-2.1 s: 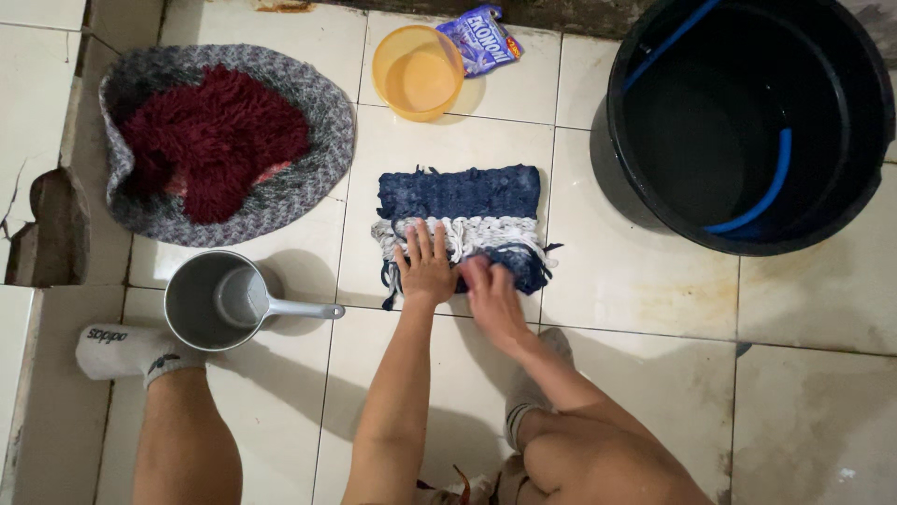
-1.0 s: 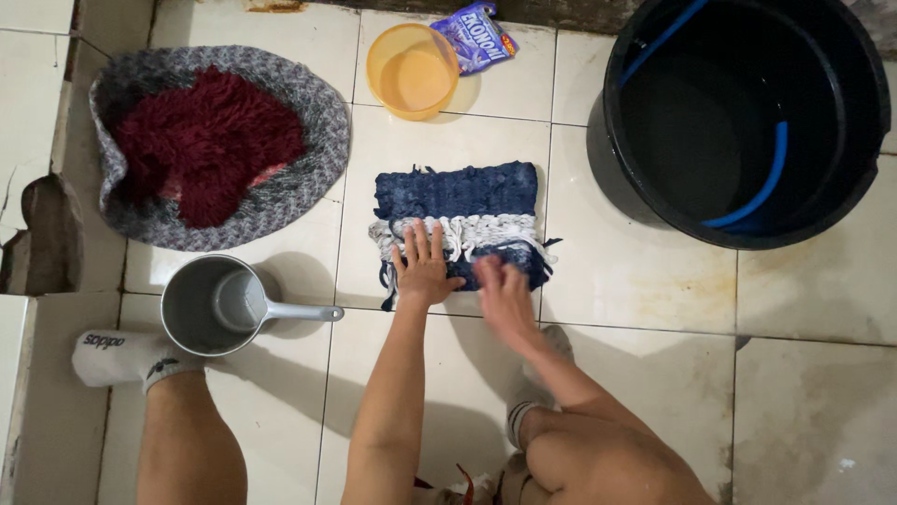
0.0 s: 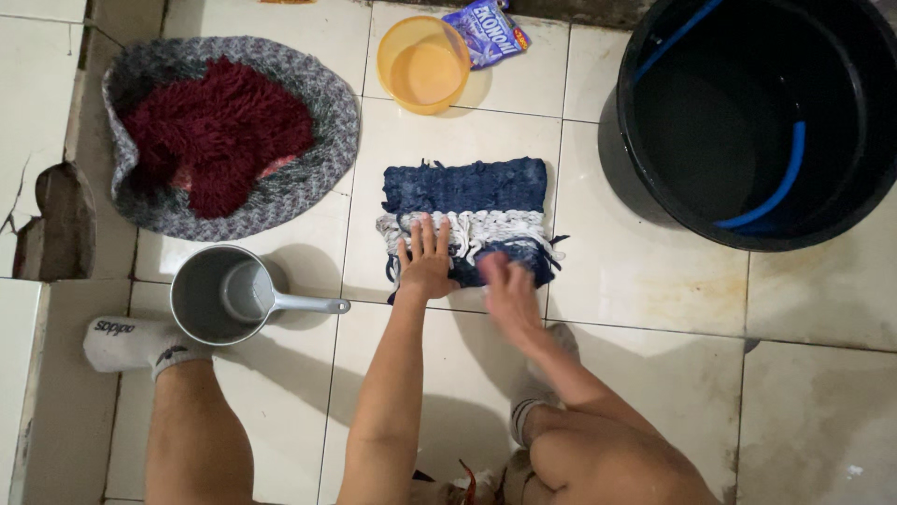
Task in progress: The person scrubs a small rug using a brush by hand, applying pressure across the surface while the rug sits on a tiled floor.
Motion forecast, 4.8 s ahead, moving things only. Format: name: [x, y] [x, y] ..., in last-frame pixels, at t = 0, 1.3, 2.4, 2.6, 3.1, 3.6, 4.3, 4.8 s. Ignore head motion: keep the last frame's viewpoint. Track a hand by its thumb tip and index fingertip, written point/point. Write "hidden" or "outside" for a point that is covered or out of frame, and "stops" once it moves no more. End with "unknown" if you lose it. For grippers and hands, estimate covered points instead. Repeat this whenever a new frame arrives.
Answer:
small navy and white woven rug: [467, 224] [465, 225] [464, 227] [465, 224] [468, 225] [488, 227] [474, 228] [466, 223]
reddish-pink scrub brush: [496, 274] [490, 274] [570, 258] stops
left hand: [460, 288]/[443, 219] [461, 288]/[441, 218] [459, 287]/[441, 219] [461, 289]/[449, 238] [422, 280]/[426, 267] [396, 221]/[400, 210] [418, 184]/[413, 161] [457, 254]/[430, 224]
right hand: [488, 294]/[494, 261] [481, 289]/[486, 259] [547, 266]/[561, 235] [503, 292]/[496, 261] [526, 257]/[514, 246] [575, 200]/[560, 195] [519, 184]/[514, 162] [476, 221]/[471, 191]

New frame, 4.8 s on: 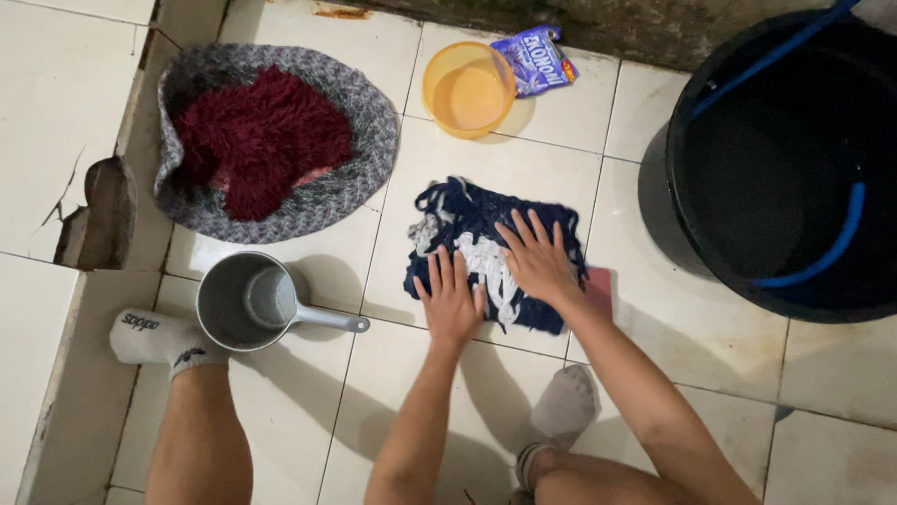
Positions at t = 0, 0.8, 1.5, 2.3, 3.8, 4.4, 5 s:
small navy and white woven rug: [493, 257] [481, 259] [489, 260] [494, 277] [494, 280] [504, 271] [500, 270]
reddish-pink scrub brush: [598, 293] [598, 293] [598, 293] [584, 273] [533, 237] [495, 216] [519, 232]
left hand: [481, 287]/[457, 254] [480, 268]/[473, 235] [480, 249]/[465, 217] [487, 288]/[479, 250] [486, 246]/[462, 205] [485, 240]/[474, 205] [484, 247]/[475, 209]
right hand: [504, 255]/[501, 224] [494, 275]/[505, 258] [529, 263]/[526, 230] [571, 272]/[591, 228] [518, 241]/[541, 214] [485, 235]/[502, 204] [508, 251]/[524, 223]

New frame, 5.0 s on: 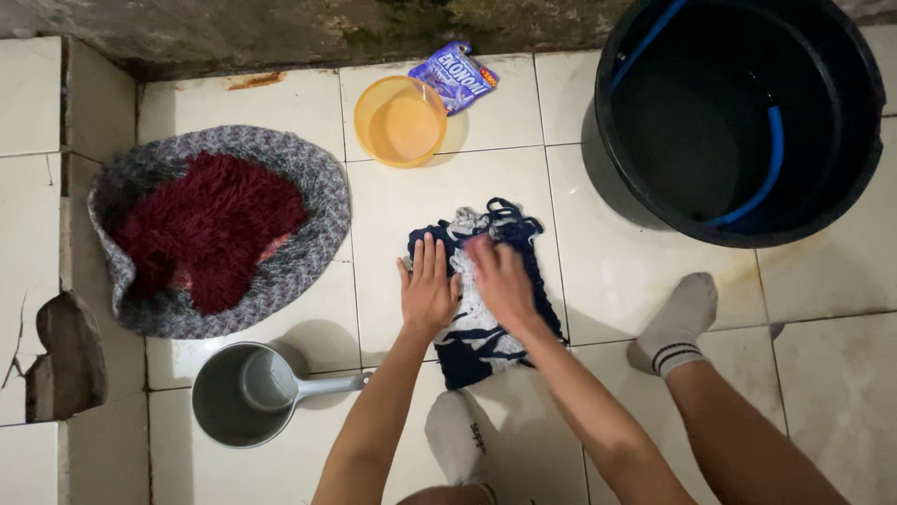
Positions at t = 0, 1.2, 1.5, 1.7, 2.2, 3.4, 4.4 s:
small navy and white woven rug: [479, 292] [483, 288] [482, 287] [485, 287] [480, 286] [483, 267] [479, 264]
reddish-pink scrub brush: [484, 257] [512, 258] [529, 262] [510, 270] [499, 283] [521, 287] [543, 295]
left hand: [457, 275]/[437, 241] [483, 304]/[451, 246] [483, 306]/[452, 247] [481, 301]/[462, 253] [481, 327]/[458, 255] [479, 298]/[464, 255] [497, 335]/[464, 272]
right hand: [480, 270]/[487, 240] [496, 263]/[514, 240] [512, 270]/[527, 245] [496, 275]/[511, 250] [491, 288]/[507, 263] [508, 298]/[522, 272] [525, 298]/[539, 273]

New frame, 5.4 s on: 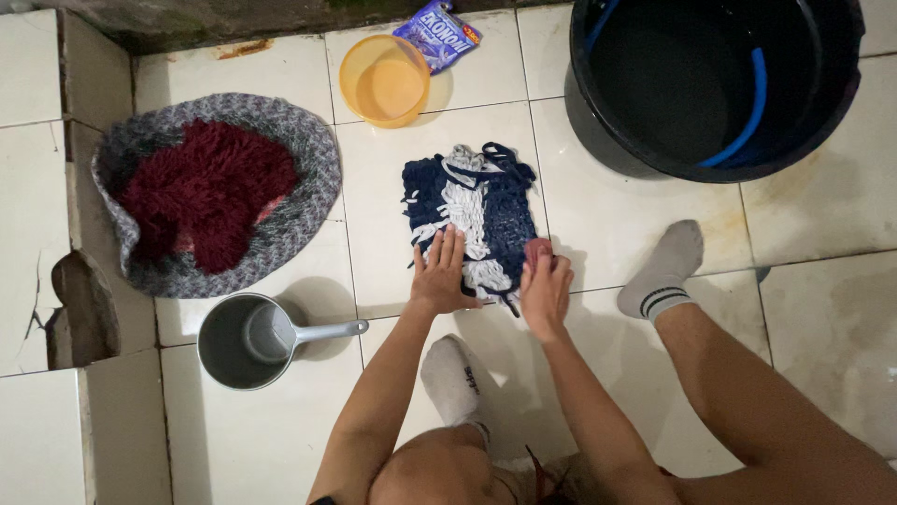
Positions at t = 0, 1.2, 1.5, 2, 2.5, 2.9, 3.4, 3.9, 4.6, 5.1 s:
reddish-pink scrub brush: [540, 261] [478, 275] [530, 251] [523, 245] [496, 226] [516, 205] [503, 208] [476, 220] [502, 189] [503, 175]
left hand: [482, 311]/[456, 233] [476, 295]/[458, 228] [478, 305]/[456, 230] [479, 282]/[457, 227] [455, 243]/[452, 221] [451, 236]/[440, 201] [457, 236]/[439, 202] [458, 241]/[441, 205] stops
right hand: [524, 267]/[541, 249] [472, 289]/[482, 269] [516, 260]/[529, 249] [508, 251]/[520, 245] [485, 241]/[496, 227] [505, 211]/[517, 200] [491, 216]/[504, 205] [469, 237]/[478, 216] [488, 198]/[501, 186] [490, 187]/[502, 171]

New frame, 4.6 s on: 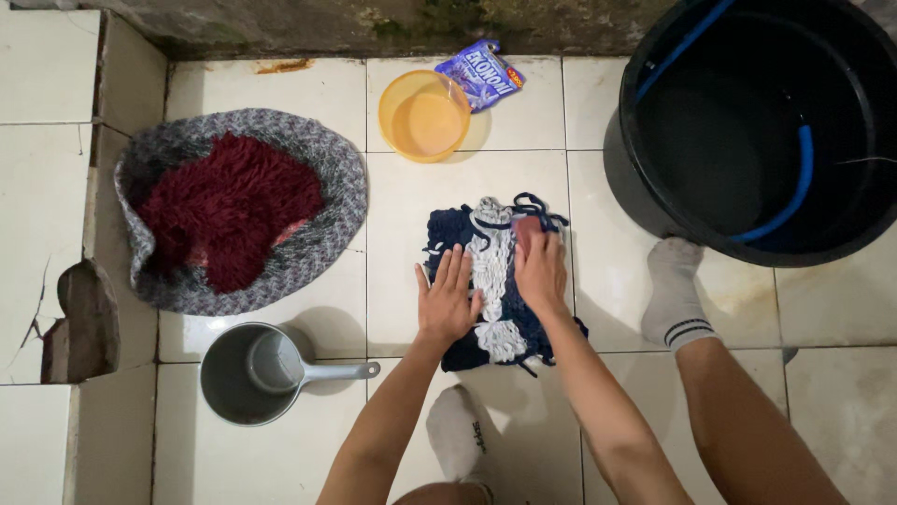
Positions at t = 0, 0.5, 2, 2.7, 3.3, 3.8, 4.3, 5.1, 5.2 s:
reddish-pink scrub brush: [528, 238] [531, 225] [479, 252] [538, 229] [537, 241] [523, 230] [514, 225] [539, 261] [540, 263]
right hand: [513, 247]/[528, 236] [516, 235]/[531, 221] [476, 264]/[485, 247] [525, 238]/[539, 229] [521, 249]/[536, 240] [505, 242]/[519, 231] [501, 233]/[513, 222] [523, 271]/[539, 259] [527, 271]/[544, 257]

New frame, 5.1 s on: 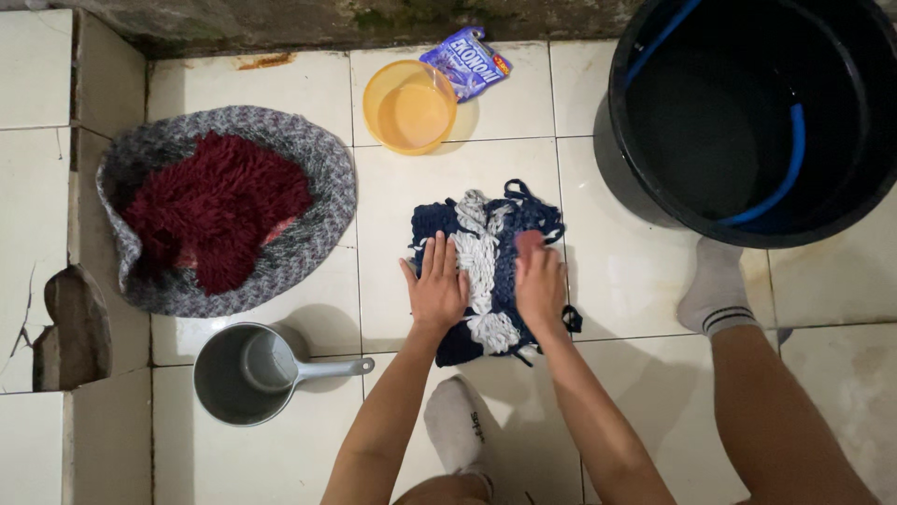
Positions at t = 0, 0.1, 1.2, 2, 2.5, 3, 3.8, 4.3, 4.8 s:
small navy and white woven rug: [486, 276] [486, 275] [483, 273] [487, 273] [480, 246] stops
reddish-pink scrub brush: [530, 252] [531, 254] [520, 282] [533, 284] [525, 251] [534, 268] [505, 286] [500, 288] [495, 292]
left hand: [462, 271]/[447, 240] [464, 270]/[449, 240] [468, 278]/[461, 249] [482, 303]/[473, 265] [476, 266]/[468, 232] [470, 276]/[460, 241] [461, 278]/[461, 244] stops
right hand: [515, 263]/[530, 250] [518, 262]/[535, 248] [505, 290]/[521, 277] [521, 291]/[537, 276] [512, 259]/[527, 242] [523, 275]/[536, 253] [496, 299]/[503, 276] [491, 300]/[500, 277] [487, 305]/[494, 281]

